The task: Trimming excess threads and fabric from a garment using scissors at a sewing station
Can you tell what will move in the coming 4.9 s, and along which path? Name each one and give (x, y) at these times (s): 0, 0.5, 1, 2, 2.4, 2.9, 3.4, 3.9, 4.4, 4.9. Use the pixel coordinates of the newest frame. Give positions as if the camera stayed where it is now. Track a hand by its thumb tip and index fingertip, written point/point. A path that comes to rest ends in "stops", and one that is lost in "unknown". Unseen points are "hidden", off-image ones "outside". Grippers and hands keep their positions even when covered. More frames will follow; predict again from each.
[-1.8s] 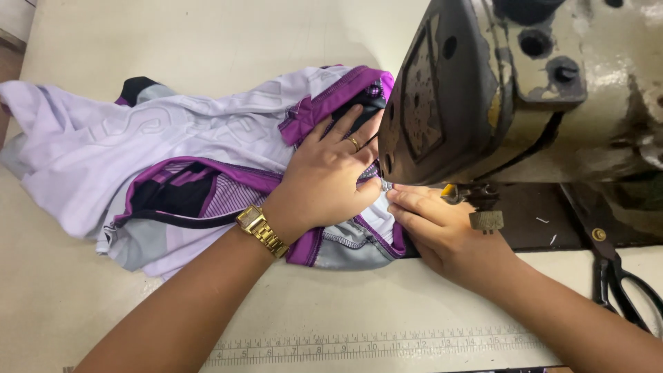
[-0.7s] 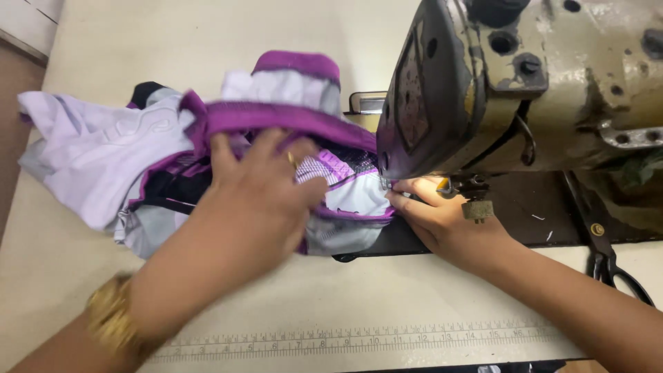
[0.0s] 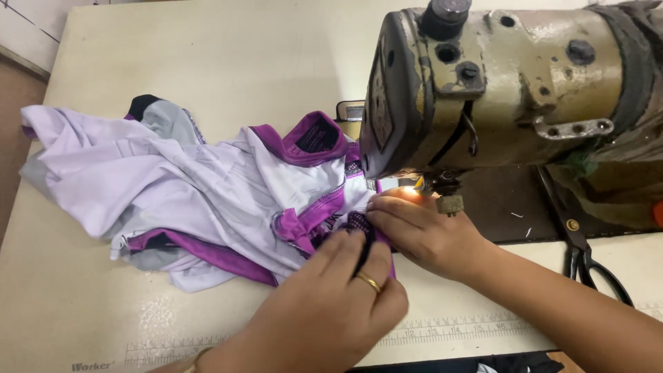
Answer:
lavender jersey with purple trim: (212, 192) (218, 200) (211, 189) (204, 181) (202, 166) (203, 162) (206, 158) (209, 161) (215, 164) (216, 166)
left hand: (381, 290)/(380, 285) (369, 229)/(335, 201) (377, 217)/(359, 185) (372, 213)/(358, 156) (367, 195)/(356, 134) (366, 190)/(357, 125) (359, 183)/(359, 122) (375, 256)/(369, 254) (385, 289)/(361, 202) (380, 281)/(361, 201)
right hand: (382, 229)/(371, 211) (393, 252)/(378, 230) (395, 260)/(375, 238) (395, 245)/(374, 228) (389, 225)/(370, 206) (390, 218)/(372, 199) (393, 214)/(378, 197) (389, 227)/(373, 212) (391, 244)/(374, 230) (387, 235)/(374, 227)

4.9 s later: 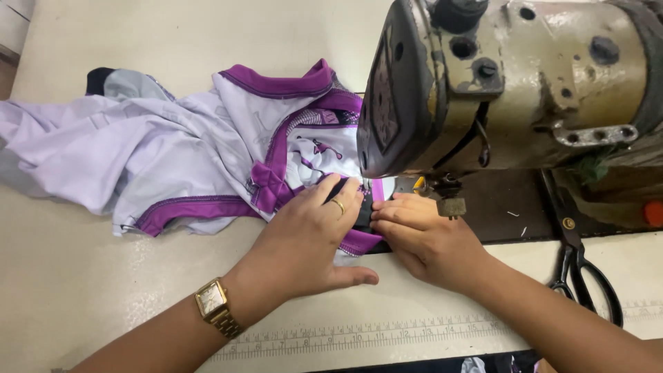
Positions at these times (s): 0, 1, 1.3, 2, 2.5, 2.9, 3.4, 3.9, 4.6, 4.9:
lavender jersey with purple trim: (202, 162) (204, 167) (207, 168) (207, 164) (209, 159) (204, 157) (199, 162) (198, 162) (212, 176) (206, 176)
left hand: (376, 283)/(357, 200) (390, 313)/(387, 224) (378, 321)/(374, 229) (372, 294)/(364, 206) (365, 241)/(363, 229) (370, 223)/(372, 213) (380, 292)/(365, 217) (373, 279)/(360, 200) (380, 295)/(369, 279) (373, 291)/(368, 210)
right hand: (384, 236)/(371, 227) (397, 237)/(385, 230) (396, 247)/(382, 244) (385, 228)/(372, 217) (382, 222)/(372, 208) (394, 233)/(382, 225) (388, 243)/(377, 236) (386, 235)/(375, 223) (384, 240)/(369, 222) (396, 240)/(380, 228)

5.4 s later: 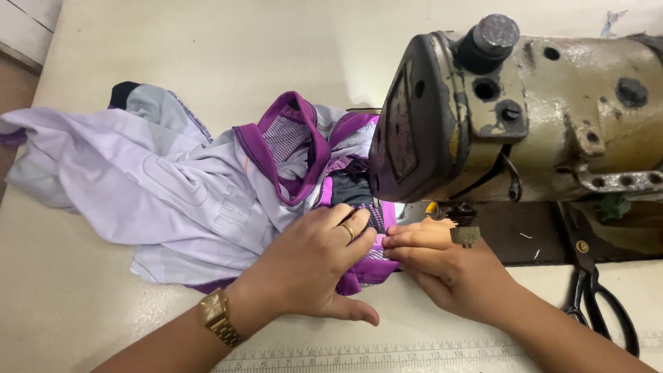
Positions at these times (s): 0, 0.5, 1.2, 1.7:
left hand: (381, 325)/(365, 242) (376, 305)/(370, 229) (391, 304)/(375, 289) (389, 343)/(381, 243)

